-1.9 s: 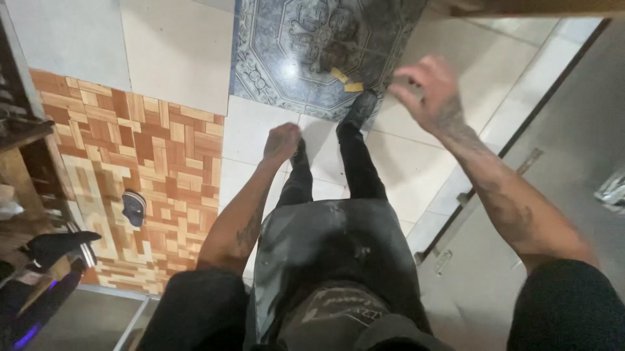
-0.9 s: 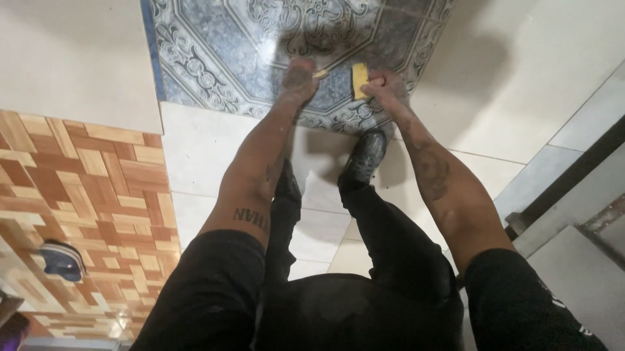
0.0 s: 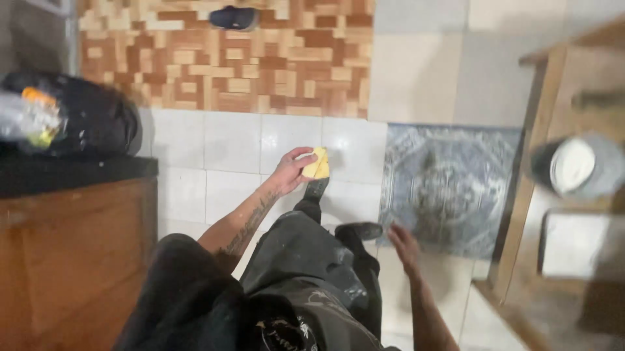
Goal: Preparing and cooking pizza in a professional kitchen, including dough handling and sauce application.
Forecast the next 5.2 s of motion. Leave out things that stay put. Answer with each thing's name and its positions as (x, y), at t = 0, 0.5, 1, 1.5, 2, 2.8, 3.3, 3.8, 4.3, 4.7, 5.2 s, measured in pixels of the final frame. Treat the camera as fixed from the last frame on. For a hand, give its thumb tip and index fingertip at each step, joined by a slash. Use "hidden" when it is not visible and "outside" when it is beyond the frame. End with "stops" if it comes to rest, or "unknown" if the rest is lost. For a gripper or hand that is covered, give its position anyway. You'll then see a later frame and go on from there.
small yellow cheese piece: (312, 162) (92, 166) hidden hidden hidden hidden hidden hidden hidden hidden hidden
small yellow cheese piece: (321, 166) (144, 145) hidden hidden hidden hidden hidden hidden hidden hidden hidden
left hand: (313, 155)/(314, 150) (118, 152)/(129, 150) (146, 244)/(162, 233) (327, 262)/(330, 254) (431, 228)/(435, 214) outside outside outside outside outside outside
right hand: (390, 233)/(393, 225) (372, 184)/(375, 185) (281, 88)/(300, 105) (209, 130)/(215, 130) (266, 276)/(256, 254) outside outside outside outside outside outside

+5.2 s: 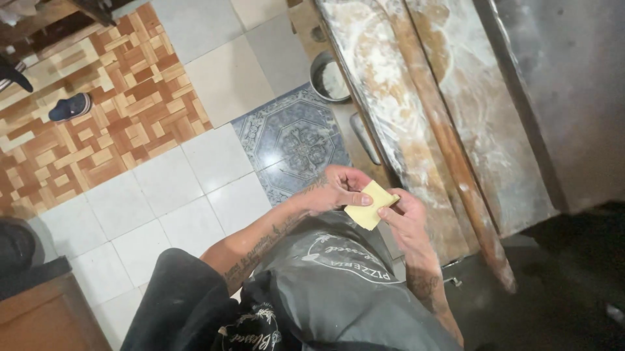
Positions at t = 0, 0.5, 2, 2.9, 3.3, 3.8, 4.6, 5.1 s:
cheese slice: (370, 205) outside outside outside stops
left hand: (369, 199)/(375, 191) outside outside outside outside outside unknown
right hand: (381, 210)/(383, 195) (367, 11)/(366, 6) outside outside outside outside (270, 95)/(272, 97) (271, 78)/(276, 92)

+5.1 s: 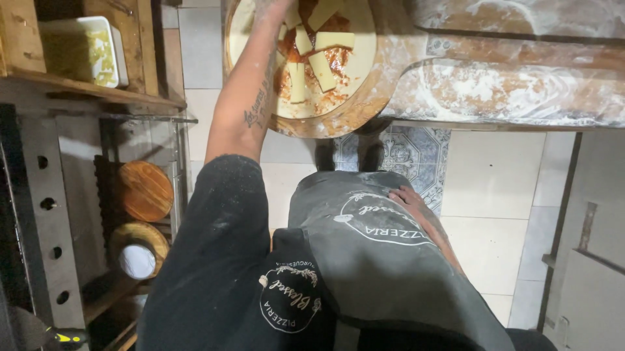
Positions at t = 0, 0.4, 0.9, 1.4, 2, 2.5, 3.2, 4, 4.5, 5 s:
cheese slice: (258, 73) (258, 73) (258, 73) (258, 73) (258, 73) (258, 73) (297, 120) hidden hidden hidden
cheese strip: (322, 71) (322, 71) (322, 71) (322, 71) (322, 71) (322, 71) (350, 97) hidden hidden hidden
pizza with sauce and cheese: (303, 44) (303, 44) (303, 44) (303, 44) (303, 44) (303, 44) (355, 103) outside hidden hidden
wooden pizza peel: (430, 46) (430, 46) (430, 46) (430, 46) (430, 46) (430, 46) (413, 125) (579, 117) (558, 164) (475, 185)
right hand: (391, 193)/(392, 190) (396, 196)/(400, 198) (395, 191)/(398, 193) (394, 185)/(400, 187) (406, 185)/(409, 186) (456, 175)/(456, 168) (551, 195)/(538, 168) (624, 288)/(614, 250) (576, 148)/(577, 126) (514, 188)/(508, 173)

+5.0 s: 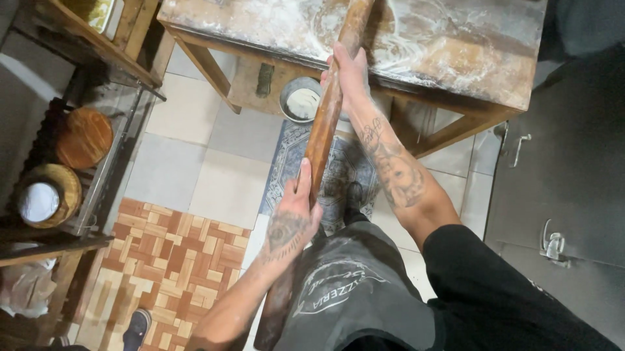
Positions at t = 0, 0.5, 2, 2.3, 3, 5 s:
wooden pizza peel: (334, 88) (331, 102) (377, 12) outside outside (254, 127)
left hand: (317, 208)/(299, 161) (317, 207)/(302, 162) (412, 32)/outside outside outside unknown
right hand: (336, 48)/(343, 52) (338, 53)/(345, 55) outside unknown

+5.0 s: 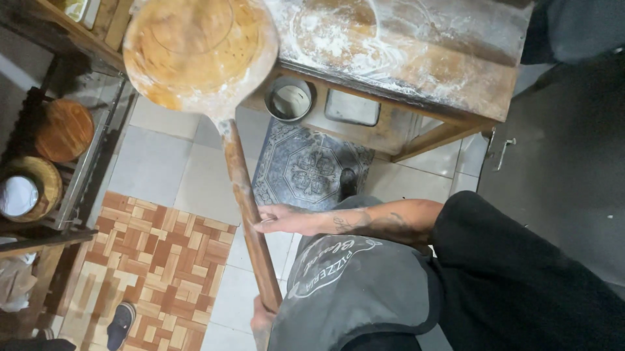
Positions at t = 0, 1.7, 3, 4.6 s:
wooden pizza peel: (228, 132) (250, 6) stops
right hand: (256, 226)/(254, 211) (308, 90)/(309, 76) (315, 74)/(317, 69) outside

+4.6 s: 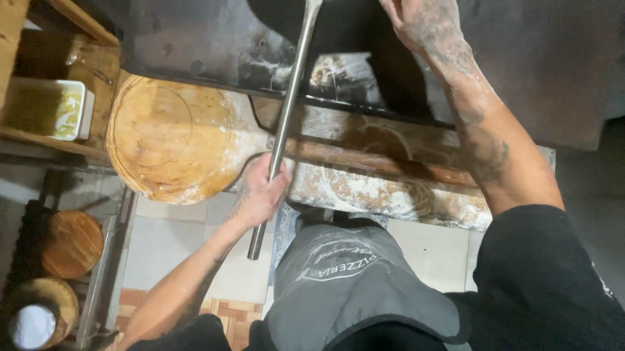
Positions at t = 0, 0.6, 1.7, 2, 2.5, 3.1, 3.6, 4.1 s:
pizza with sauce and cheese: hidden (304, 115) (306, 96) (308, 94) (315, 90) hidden hidden hidden
metal pizza peel: (291, 98) (273, 179) (271, 180) (279, 179) (278, 170) (385, 90) (477, 5) (456, 49)
left hand: (286, 177)/(282, 176) (246, 313)/(242, 313) (242, 305)/(241, 306) (249, 304)/(249, 306) (259, 305)/(248, 308) (365, 179)/(352, 184) (481, 36)/(470, 50) (429, 178)/(418, 187)
right hand: (383, 13)/(392, 3) (343, 162)/(339, 152) unknown

